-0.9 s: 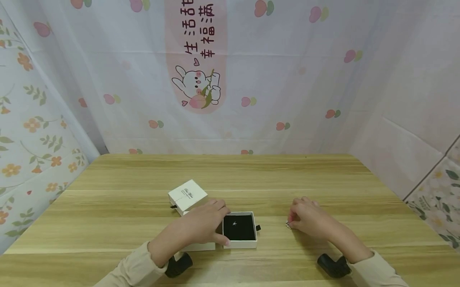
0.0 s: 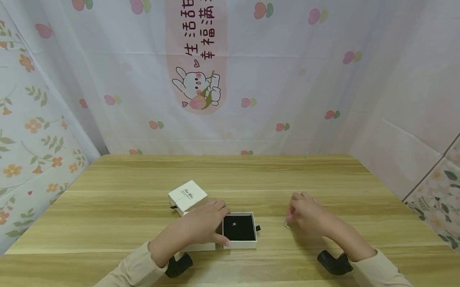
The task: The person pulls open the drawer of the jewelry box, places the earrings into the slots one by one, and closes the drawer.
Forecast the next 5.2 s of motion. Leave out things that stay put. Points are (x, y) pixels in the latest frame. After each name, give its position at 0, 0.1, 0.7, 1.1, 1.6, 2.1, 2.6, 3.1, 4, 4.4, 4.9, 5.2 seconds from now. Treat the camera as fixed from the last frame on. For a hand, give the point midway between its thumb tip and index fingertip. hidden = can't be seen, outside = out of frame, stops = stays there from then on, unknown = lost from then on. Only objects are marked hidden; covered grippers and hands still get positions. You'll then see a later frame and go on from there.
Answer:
small silver star earring: (287, 221) (285, 219) (261, 214) (250, 218) (244, 221) stops
right hand: (292, 220) (290, 218) (266, 215) (256, 219) (249, 223) (248, 224) (249, 225) (249, 225) (249, 225) (249, 214) (245, 222) (247, 228)

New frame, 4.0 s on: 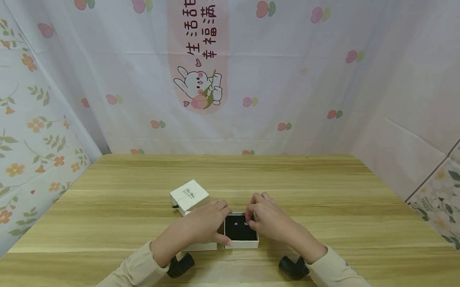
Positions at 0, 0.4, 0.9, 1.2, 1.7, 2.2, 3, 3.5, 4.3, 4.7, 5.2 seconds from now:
white jewelry box sleeve with lettering: (202, 242) (202, 242) (202, 242) (202, 242) (202, 242) (202, 242) (202, 242) (201, 232) stops
left hand: (233, 230) (233, 229) (232, 229) (233, 230) (232, 230) (236, 226) (210, 221) (206, 230) stops
right hand: (251, 225) (250, 214) (247, 222) (249, 228) (248, 228) (249, 229) (249, 229) (249, 228) (249, 229) (247, 228) (244, 229)

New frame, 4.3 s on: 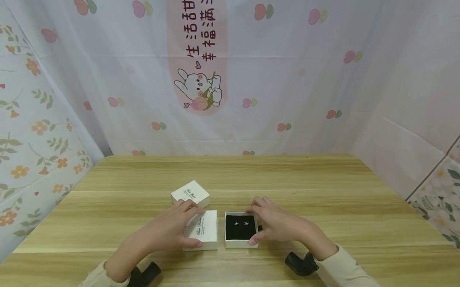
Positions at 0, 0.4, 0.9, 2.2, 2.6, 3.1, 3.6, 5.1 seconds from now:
small silver star earring: (247, 223) (244, 223) (241, 224) (238, 224) (236, 224) (233, 223) (231, 223) (222, 223)
white drawer with black lining: (242, 230) (239, 229) (236, 230) (233, 230) (231, 230) (229, 230) (228, 230) (224, 229)
right hand: (249, 228) (247, 227) (244, 229) (241, 228) (239, 228) (235, 228) (233, 228) (224, 228)

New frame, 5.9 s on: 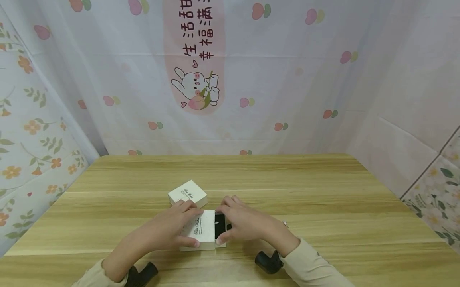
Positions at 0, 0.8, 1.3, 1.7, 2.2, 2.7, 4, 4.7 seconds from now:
right hand: (218, 227) (223, 217) (230, 231) (233, 232) (233, 232) (230, 231) (224, 232) (222, 231)

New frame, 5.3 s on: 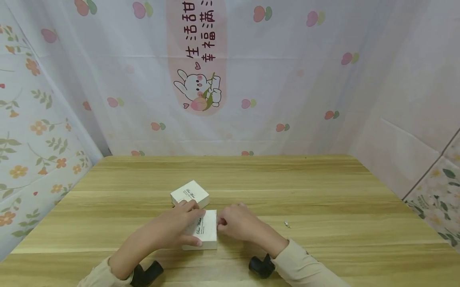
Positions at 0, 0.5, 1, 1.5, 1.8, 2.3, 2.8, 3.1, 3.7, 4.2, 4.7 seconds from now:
white jewelry box sleeve with lettering: (200, 230) (200, 230) (200, 229) (203, 227) (204, 223) (210, 221) (214, 220) (220, 218) (235, 212) (245, 205) (254, 201)
left hand: (206, 230) (206, 230) (206, 229) (205, 228) (206, 229) (212, 228) (214, 227) (220, 224) (236, 217) (247, 211) (256, 206)
right hand: (224, 230) (217, 223) (218, 225) (223, 228) (225, 229) (227, 232) (229, 231) (234, 229) (249, 223) (259, 216) (269, 212)

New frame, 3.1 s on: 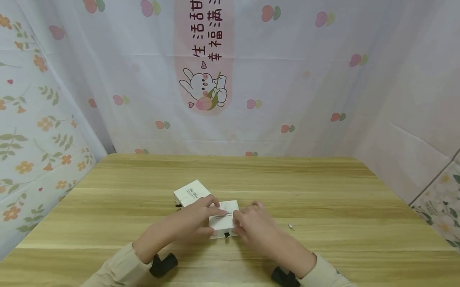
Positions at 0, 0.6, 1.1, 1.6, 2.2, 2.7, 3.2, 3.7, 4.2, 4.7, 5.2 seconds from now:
white jewelry box sleeve with lettering: (224, 218) (239, 213) (250, 207) (258, 203) (263, 202) stops
left hand: (224, 225) (240, 218) (251, 212) (260, 208) (265, 206) (265, 207) (251, 194) (216, 184) (195, 188) (198, 189) (198, 191)
right hand: (238, 230) (253, 224) (264, 218) (273, 213) (278, 211) (277, 211) (267, 190) (228, 189) (203, 205) (197, 212) (196, 210)

